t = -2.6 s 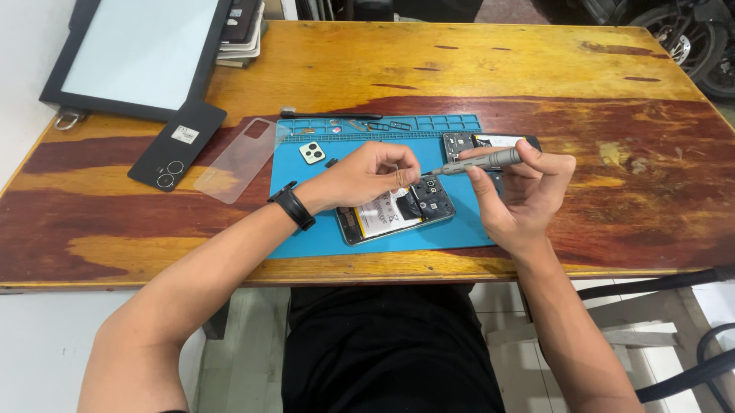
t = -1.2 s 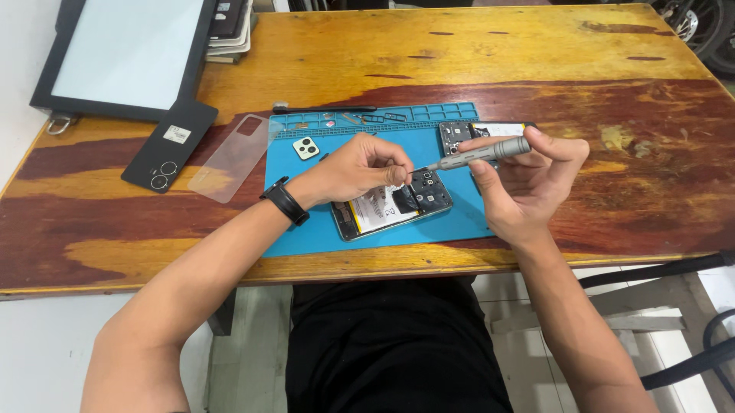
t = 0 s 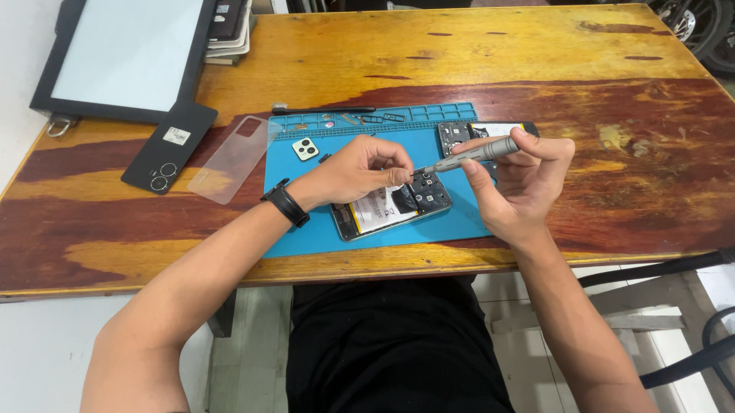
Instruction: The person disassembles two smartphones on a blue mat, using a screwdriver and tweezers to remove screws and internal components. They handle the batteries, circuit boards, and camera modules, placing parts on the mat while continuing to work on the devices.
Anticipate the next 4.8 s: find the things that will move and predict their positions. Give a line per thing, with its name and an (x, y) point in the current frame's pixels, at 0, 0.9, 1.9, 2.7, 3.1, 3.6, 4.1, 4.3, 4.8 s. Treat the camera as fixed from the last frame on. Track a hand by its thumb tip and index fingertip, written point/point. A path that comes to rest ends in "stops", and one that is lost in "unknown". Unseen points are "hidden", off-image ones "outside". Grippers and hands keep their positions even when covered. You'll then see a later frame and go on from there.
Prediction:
gray precision screwdriver: (471, 156) (474, 159) (453, 154) (444, 158) (445, 160) (441, 148) (449, 144) (444, 150) (450, 154)
left hand: (409, 179)/(411, 182) (408, 185)/(408, 189) (424, 213)/(425, 188) (438, 223)/(437, 174) (431, 224)/(438, 174) (371, 115)/(370, 109) (335, 103)/(328, 100) (347, 115)/(342, 116) (404, 193)/(396, 175)
right hand: (465, 161)/(513, 134) (467, 165)/(515, 137) (449, 158)/(468, 122) (447, 158)/(447, 128) (448, 161)/(450, 132) (456, 135)/(449, 117) (471, 125)/(453, 110) (469, 132)/(449, 134) (444, 139)/(440, 146)

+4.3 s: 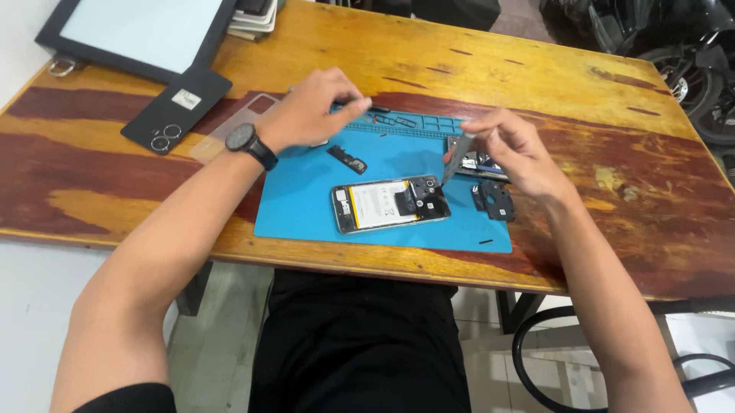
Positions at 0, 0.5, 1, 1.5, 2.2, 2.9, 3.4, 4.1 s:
gray precision screwdriver: (457, 156) (460, 161) (463, 162) (487, 138) (498, 138) (547, 137) (541, 147) (536, 148)
opened smartphone with silver-green frame: (389, 204) (394, 206) (398, 207) (388, 202) (254, 134) (254, 140) (246, 139) (246, 139)
narrow black speaker module: (347, 159) (347, 159) (347, 159) (347, 159) (347, 159) (347, 159) (356, 161) (253, 111)
left hand: (365, 108)/(358, 108) (412, 192)/(404, 174) (409, 242)/(412, 173) (402, 225)/(380, 175) (280, 140)/(238, 116) (304, 133)/(297, 93) (355, 186)/(362, 155) (254, 109)/(248, 101)
right hand: (485, 141)/(464, 141) (457, 145)/(452, 152) (457, 156)/(449, 149) (480, 132)/(474, 126) (491, 122)/(487, 123) (519, 157)/(527, 135) (521, 187)/(525, 143) (515, 174)/(520, 165)

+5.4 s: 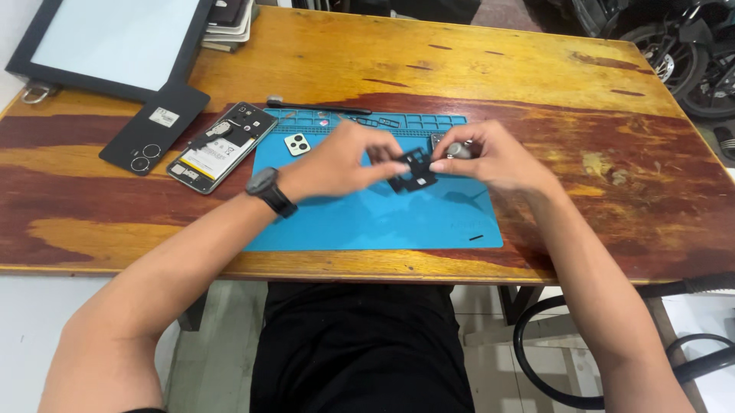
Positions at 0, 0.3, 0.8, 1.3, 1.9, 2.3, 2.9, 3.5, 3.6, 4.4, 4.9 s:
gray precision screwdriver: (458, 153) (505, 138) (519, 158) (522, 134) (493, 139) (470, 143) (463, 148) (452, 151) (455, 144) (435, 152) (420, 154)
opened smartphone with black frame: (478, 150) (478, 150) (478, 150) (484, 153) (382, 178) (364, 210) (367, 214) (354, 203) (354, 196) (356, 207) (357, 211)
black motherboard cover plate: (411, 171) (256, 87) hidden hidden (219, 111) stops
thin blue-handled metal tool: hidden (491, 171) (529, 189) (510, 208) stops
left hand: (404, 175)/(407, 166) (240, 68)/(231, 75) (298, 130)/(283, 107) (310, 149)/(302, 120) (355, 184)/(354, 148) (362, 239)/(371, 182) (361, 239)/(396, 192) (376, 222)/(395, 169) (381, 226)/(398, 176) (386, 233)/(396, 173) (389, 231)/(394, 182)
right hand: (435, 171)/(437, 161) (479, 170)/(482, 145) (505, 191)/(504, 177) (498, 176)/(491, 130) (406, 207)/(403, 157) (459, 104)/(456, 133) (435, 149)/(449, 157) (443, 123)/(444, 137) (449, 118)/(452, 135) (438, 128)/(439, 144) (408, 149)/(422, 150)

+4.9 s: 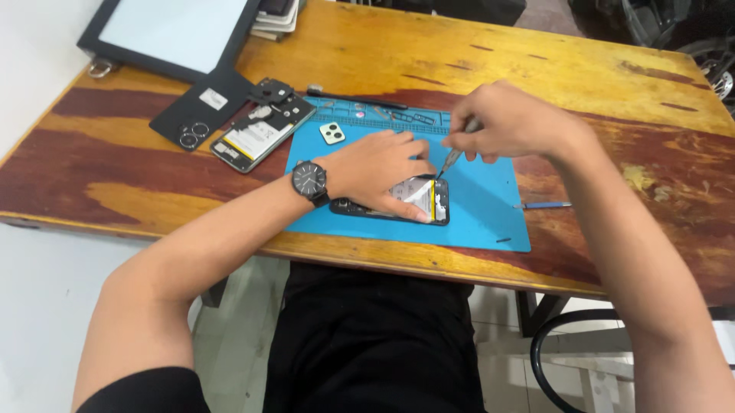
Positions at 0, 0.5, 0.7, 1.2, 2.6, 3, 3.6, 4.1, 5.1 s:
left hand: (419, 221)/(427, 174) (423, 224)/(431, 177) (421, 220)/(430, 175) (421, 218)/(428, 175) (450, 184)/(428, 159) (433, 190)/(413, 174) (424, 214)/(415, 170) stops
right hand: (446, 142)/(459, 144) (455, 158)/(452, 149) (445, 146)/(439, 123) (445, 167)/(439, 126) (436, 127)/(429, 119) (451, 136)/(466, 130) (443, 151)/(440, 116) (442, 137)/(432, 103) (453, 157)/(434, 128)

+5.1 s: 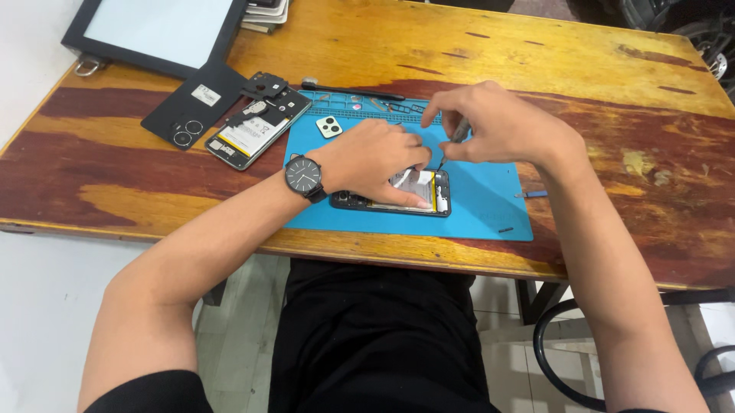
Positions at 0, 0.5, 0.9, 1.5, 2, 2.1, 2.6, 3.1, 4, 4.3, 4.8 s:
left hand: (422, 208)/(411, 165) (421, 208)/(409, 167) (423, 199)/(412, 166) (423, 195)/(413, 167) (425, 194)/(416, 166) (423, 194)/(416, 167) (438, 191)/(440, 118) (446, 181)/(447, 129) (442, 193)/(398, 171) (441, 192)/(429, 145) (441, 186)/(428, 154)
right hand: (451, 150)/(430, 121) (444, 130)/(441, 113) (458, 140)/(452, 120) (465, 138)/(458, 122) (451, 133)/(451, 121) (456, 141)/(441, 114) (441, 128)/(430, 98) (436, 119)/(424, 93) (426, 117)/(424, 101) (426, 121)/(424, 107) (424, 122)/(427, 108)

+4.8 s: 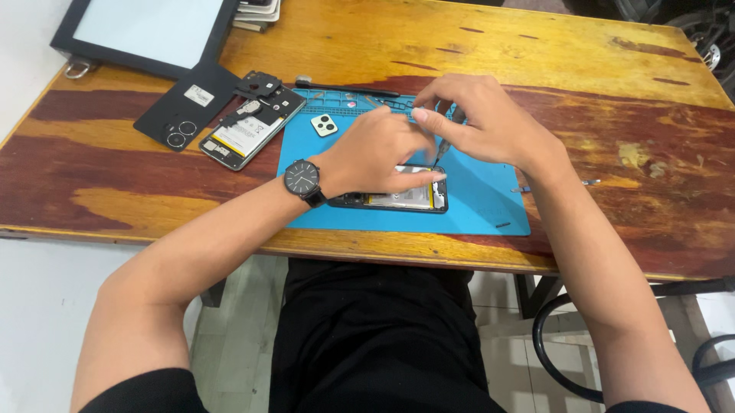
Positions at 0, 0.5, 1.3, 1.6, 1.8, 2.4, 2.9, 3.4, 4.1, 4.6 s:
left hand: (437, 183)/(423, 151) (439, 172)/(423, 157) (429, 181)/(426, 142) (430, 178)/(423, 148) (429, 189)/(433, 148) (427, 185)/(428, 158) (422, 186)/(418, 169) (420, 196)/(413, 171) (418, 196)/(412, 170) (446, 166)/(421, 160)
right hand: (417, 119)/(421, 105) (416, 119)/(421, 107) (415, 119)/(421, 104) (413, 123)/(420, 107) (414, 122)/(420, 105) (413, 125)/(420, 105) (423, 121)/(439, 112) (427, 129)/(473, 132) (423, 133)/(467, 136) (431, 106)/(446, 118)

